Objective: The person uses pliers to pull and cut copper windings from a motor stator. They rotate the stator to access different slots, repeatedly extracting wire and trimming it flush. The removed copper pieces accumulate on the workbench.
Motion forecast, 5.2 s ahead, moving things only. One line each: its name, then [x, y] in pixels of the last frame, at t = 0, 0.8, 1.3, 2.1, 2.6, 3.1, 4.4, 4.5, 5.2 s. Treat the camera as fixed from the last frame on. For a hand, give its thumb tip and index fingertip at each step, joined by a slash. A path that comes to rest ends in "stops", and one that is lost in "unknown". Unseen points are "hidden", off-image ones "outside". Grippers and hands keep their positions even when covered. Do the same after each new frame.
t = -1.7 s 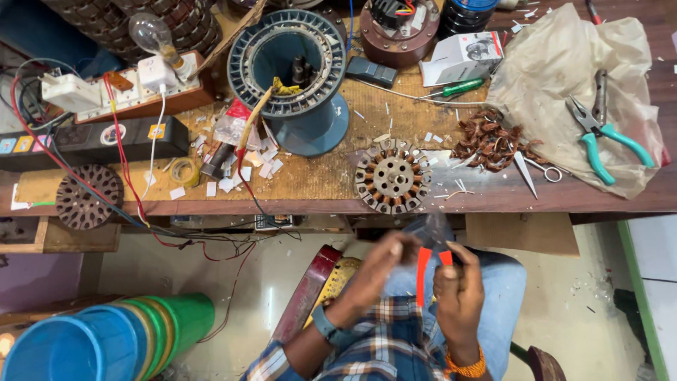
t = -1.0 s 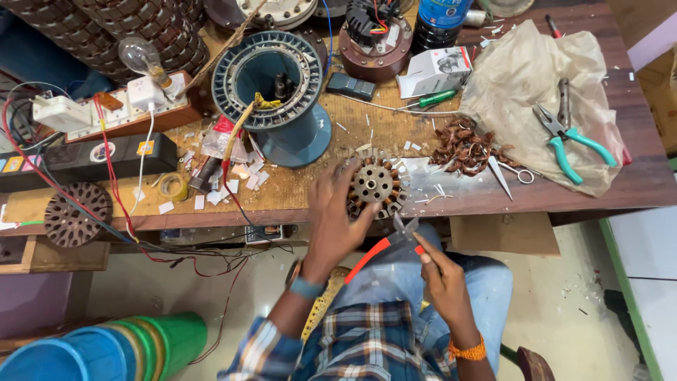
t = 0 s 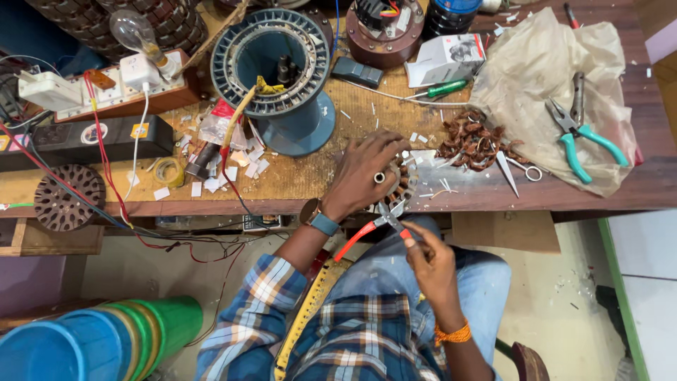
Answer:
round motor stator with copper windings: [385, 182] [386, 181] [380, 173] [385, 164] [371, 166] [374, 158] [379, 160] [380, 163] [384, 180]
red-handled wire cutters: [387, 222] [386, 223] [382, 230] [384, 224] [421, 250] [402, 217] [382, 207] [380, 207] [378, 222]
left hand: [393, 175]/[407, 143] [391, 185]/[389, 153] [368, 274]/[360, 270] [362, 202]/[362, 180] [359, 183]/[367, 152] [359, 207]/[367, 200] [389, 159]/[385, 124] [387, 164]/[385, 129] [393, 185]/[393, 146]
right hand: [406, 242]/[404, 224] [408, 245]/[395, 229] [396, 248]/[387, 229] [374, 242]/[372, 250] [419, 257]/[424, 246] [414, 226]/[416, 211] [404, 222]/[402, 205] [404, 225]/[397, 209] [401, 240]/[388, 228]

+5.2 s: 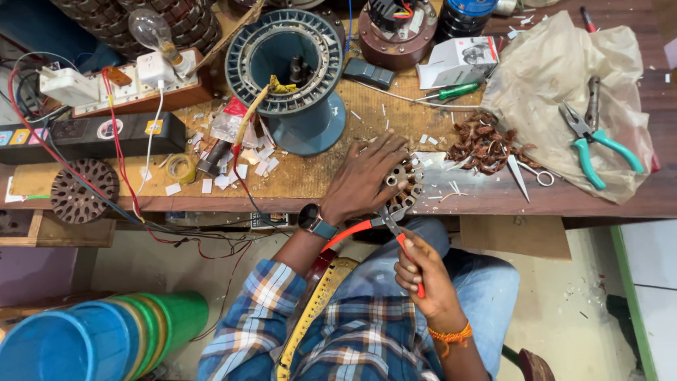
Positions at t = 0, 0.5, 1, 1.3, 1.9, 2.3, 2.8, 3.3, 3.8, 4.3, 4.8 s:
round motor stator with copper windings: [392, 182] [384, 167] [384, 167] [381, 159] [383, 156] [379, 159] [379, 159] [387, 158] [389, 171] [384, 167] [384, 167]
red-handled wire cutters: [385, 223] [385, 221] [383, 218] [386, 218] [388, 244] [438, 234] [406, 226] [385, 208] [388, 216] stops
left hand: [402, 187]/[402, 148] [355, 260]/[352, 245] [385, 274]/[380, 270] [366, 232]/[368, 222] [372, 165]/[368, 143] [396, 246]/[414, 248] [376, 235]/[377, 230] [391, 162]/[394, 128] [393, 179]/[402, 146] [359, 228]/[351, 215] [387, 283]/[373, 283]
right hand: [408, 243]/[396, 230] [401, 250]/[404, 228] [388, 234]/[366, 235] [379, 235]/[371, 239] [391, 252]/[393, 240] [446, 249]/[443, 231] [427, 241]/[426, 219] [406, 224]/[406, 205] [403, 236]/[403, 218] [407, 266]/[411, 233] [401, 231]/[373, 239]

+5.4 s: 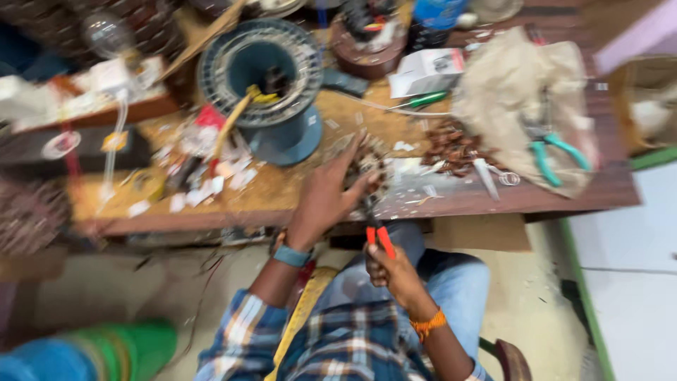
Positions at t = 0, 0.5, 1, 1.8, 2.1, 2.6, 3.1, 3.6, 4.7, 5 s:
round motor stator with copper windings: [360, 173] [367, 184] [356, 163] [355, 193] [353, 175] [352, 186] [352, 193] [349, 193] [359, 177] [358, 180]
red-handled wire cutters: [377, 230] [542, 156] [523, 146] stops
teal-handled long-nose pliers: [542, 138] [542, 138] [542, 138] [584, 95] [588, 109] [376, 252] [366, 244] [364, 247] [483, 179] [469, 191]
left hand: [372, 180]/[361, 139] [360, 169]/[357, 159] [324, 164]/[321, 148] [352, 237]/[352, 151] [371, 209]/[340, 136] [358, 236]/[346, 159] [355, 245]/[347, 173] [355, 238]/[347, 176] [365, 219]/[352, 153] [356, 217]/[353, 162]
right hand: [371, 243]/[370, 252] [536, 177]/[560, 158] [545, 186]/[547, 177] [564, 108]/[564, 80] [582, 144]/[608, 103] [384, 261]/[384, 242] [374, 252]/[374, 239] [354, 267]/[363, 253] [492, 181]/[501, 171] [490, 203]/[479, 193]

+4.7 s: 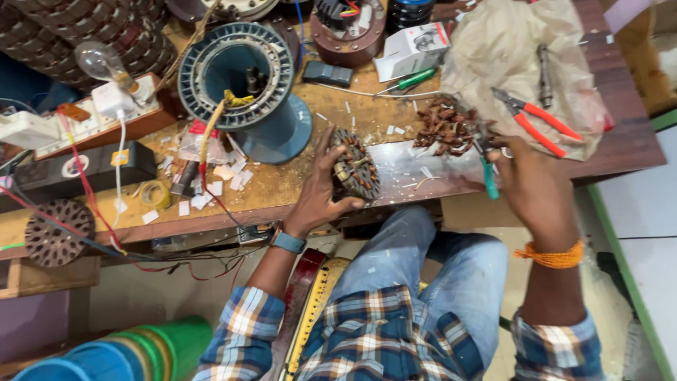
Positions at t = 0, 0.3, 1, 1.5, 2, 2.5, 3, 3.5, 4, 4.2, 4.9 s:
round motor stator with copper windings: [354, 166] [356, 169] [347, 182] [348, 185] [346, 181] [343, 187] [356, 184] [357, 173] [352, 170] [352, 175] [348, 177]
teal-handled long-nose pliers: [483, 153] [471, 167] [377, 217] [391, 248] [378, 235] [375, 243] [466, 216] [489, 146] [385, 227] [386, 227] [375, 222]
left hand: [366, 207]/[343, 143] [358, 207]/[345, 152] [349, 209]/[338, 168] [350, 211]/[336, 171] [348, 208]/[336, 171] [330, 198]/[338, 178] [353, 215]/[349, 176] [369, 216]/[351, 167] [366, 218]/[338, 142] [365, 227]/[341, 159] [362, 226]/[340, 159]
right hand: [493, 155]/[502, 143] [495, 177]/[483, 169] [389, 215]/[382, 203] [403, 248]/[390, 237] [393, 232]/[385, 223] [365, 256]/[373, 252] [469, 234]/[449, 236] [488, 152]/[506, 138] [402, 231]/[389, 222] [403, 228]/[391, 220] [375, 246]/[354, 240]

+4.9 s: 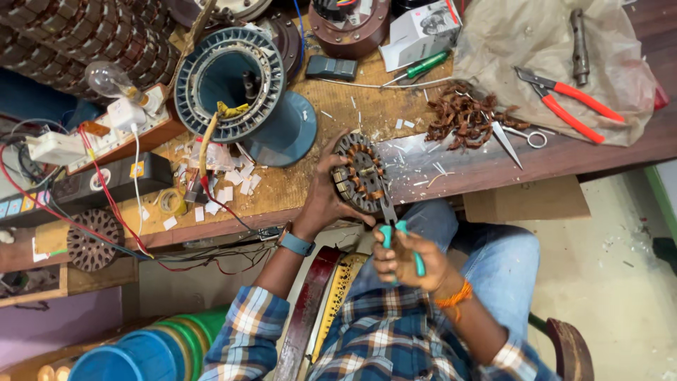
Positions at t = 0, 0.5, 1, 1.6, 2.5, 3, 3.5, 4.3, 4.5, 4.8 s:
round motor stator with copper windings: [359, 174] [365, 174] [364, 162] [363, 171] [360, 185] [364, 181] [373, 172] stops
teal-handled long-nose pliers: [390, 218] [409, 218] [486, 144] [413, 228] [393, 238] [418, 222] [490, 155] [415, 232] [408, 229] [400, 220]
left hand: [377, 223]/[348, 157] [386, 216]/[357, 161] [383, 206]/[354, 149] [365, 199]/[349, 162] [342, 197]/[354, 183] [366, 207]/[362, 175] [381, 220]/[362, 161] [389, 217]/[358, 149] [385, 222]/[355, 146] [373, 201]/[358, 147]
right hand: [392, 243]/[370, 237] [403, 227]/[414, 210] [486, 152]/[512, 116] [434, 230]/[420, 219] [412, 245]/[389, 243] [395, 222]/[395, 220] [479, 167]/[497, 137] [430, 239]/[423, 221] [424, 239]/[420, 222] [416, 228]/[412, 210]

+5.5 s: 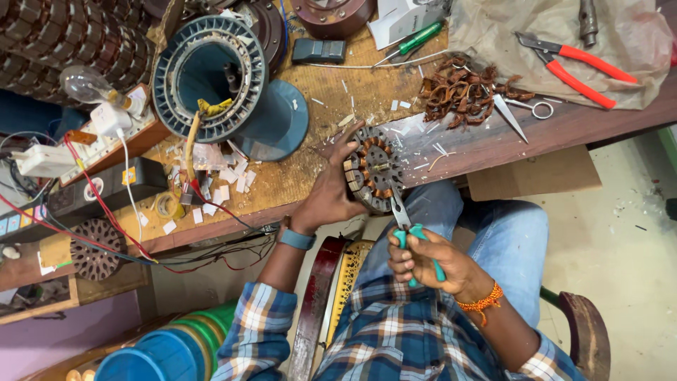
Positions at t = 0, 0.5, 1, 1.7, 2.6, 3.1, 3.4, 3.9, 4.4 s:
round motor stator with copper windings: [373, 168] [378, 168] [369, 148] [371, 149] [368, 154] [365, 159] [366, 163] [363, 172] [370, 173]
teal-handled long-nose pliers: [403, 222] [419, 211] [535, 121] [517, 108] [457, 190] [410, 210] [398, 206] [390, 221] [395, 225]
left hand: [376, 213]/[354, 145] [395, 218]/[366, 149] [389, 194]/[329, 110] [385, 186]/[354, 129] [384, 200]/[345, 133] [375, 186]/[347, 139] [382, 203]/[346, 142] [365, 190]/[342, 148] [368, 196]/[353, 152]
right hand: [411, 236]/[398, 243] [416, 216]/[421, 201] [507, 133]/[531, 131] [531, 96]/[548, 104] [474, 200]/[479, 168] [428, 211]/[418, 199] [416, 205]/[410, 200] [390, 249]/[381, 249] [387, 248]/[380, 244]

